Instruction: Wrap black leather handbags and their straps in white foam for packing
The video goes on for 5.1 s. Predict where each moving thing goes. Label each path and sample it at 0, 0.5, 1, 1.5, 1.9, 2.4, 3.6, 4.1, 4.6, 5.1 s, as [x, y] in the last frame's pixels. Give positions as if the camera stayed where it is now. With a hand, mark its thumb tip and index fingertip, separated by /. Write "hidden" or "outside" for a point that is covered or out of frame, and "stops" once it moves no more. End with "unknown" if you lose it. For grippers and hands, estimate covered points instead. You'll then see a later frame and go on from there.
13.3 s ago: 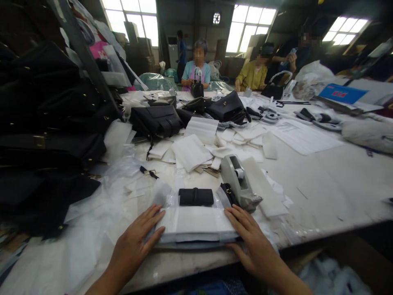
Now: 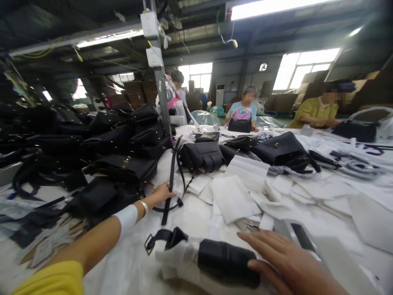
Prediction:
black handbag wrapped in white foam: [215, 264] [213, 286] [219, 293] [219, 293] [219, 293] [219, 293] [236, 285] outside outside outside
black leather strap: [171, 182] [173, 181] outside outside outside outside [179, 281] outside outside outside
left hand: [173, 188]/[172, 186] [153, 156]/[157, 156] outside outside outside outside outside/[242, 266] outside outside outside
right hand: [254, 264]/[238, 242] outside outside outside outside outside outside/[311, 274] outside outside outside

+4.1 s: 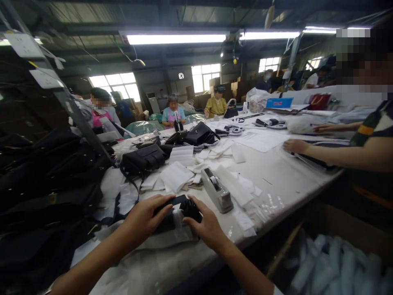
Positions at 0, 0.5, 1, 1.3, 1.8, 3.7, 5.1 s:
black handbag wrapped in white foam: [169, 223] [165, 226] [165, 224] [167, 223] [167, 229] [171, 242] [174, 237]
black leather strap: [120, 216] [128, 222] [133, 224] [138, 221] [141, 229] [190, 214] [181, 217]
left hand: [172, 205]/[176, 196] [185, 202]/[186, 198] [191, 200]/[193, 199] [189, 202]/[191, 200] [193, 208]/[196, 205] [195, 222]/[192, 214] [190, 221]/[192, 215]
right hand: [185, 217]/[188, 196] [193, 207]/[190, 198] [192, 209]/[192, 199] [193, 209]/[193, 200] [193, 212]/[193, 200] [191, 208]/[191, 210] [201, 216]/[200, 219]

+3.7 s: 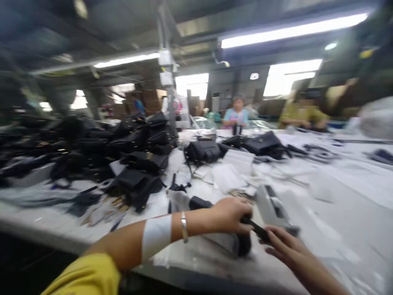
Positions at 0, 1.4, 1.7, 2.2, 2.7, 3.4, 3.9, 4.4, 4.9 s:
black handbag wrapped in white foam: [218, 234] [234, 235] [235, 235] [224, 224] [219, 224] [217, 224] [220, 224] [217, 222] [215, 220]
black leather strap: [247, 222] [238, 218] [239, 219] [219, 207] [214, 205] [212, 206] [214, 205] [213, 203] [211, 202]
left hand: [255, 233]/[251, 223] [248, 228]/[250, 224] [248, 228]/[250, 223] [234, 233]/[225, 221] [232, 231]/[221, 226] [229, 231]/[219, 225] [230, 230]/[220, 224] [228, 228]/[220, 227] [226, 228]/[219, 227]
right hand: [249, 217]/[245, 218] [259, 232]/[256, 233] [256, 232]/[252, 230] [244, 232]/[240, 231] [239, 235]/[237, 230] [235, 236]/[233, 231] [236, 231]/[233, 227] [235, 232]/[234, 228] [231, 233]/[231, 230]

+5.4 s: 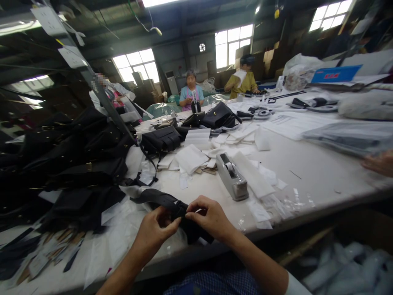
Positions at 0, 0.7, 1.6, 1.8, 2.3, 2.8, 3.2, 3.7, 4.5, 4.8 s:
black handbag wrapped in white foam: [166, 211] [164, 207] [167, 208] [169, 207] [115, 236] stops
black leather strap: [158, 197] [152, 194] [157, 206] [157, 203] [43, 222] [117, 212] [108, 218] [104, 253] [120, 247] [119, 246]
long white foam sleeve: hidden hidden outside outside outside [117, 254] outside outside outside outside
left hand: [180, 218]/[177, 216] [182, 214]/[181, 210] [161, 213]/[162, 201] [155, 214]/[157, 203] [14, 232]/[43, 203] [137, 284]/[140, 265] [55, 245]/[68, 233] [51, 236]/[71, 229] [20, 281]/[76, 237] [56, 251]/[66, 245]
right hand: [188, 215]/[188, 214] [188, 218]/[187, 210] [176, 201]/[162, 190] [169, 193]/[162, 193] [21, 229]/[57, 224] [108, 230]/[116, 218] [92, 242]/[103, 229] [71, 283]/[100, 259] [98, 270]/[116, 259] [102, 269]/[117, 258]

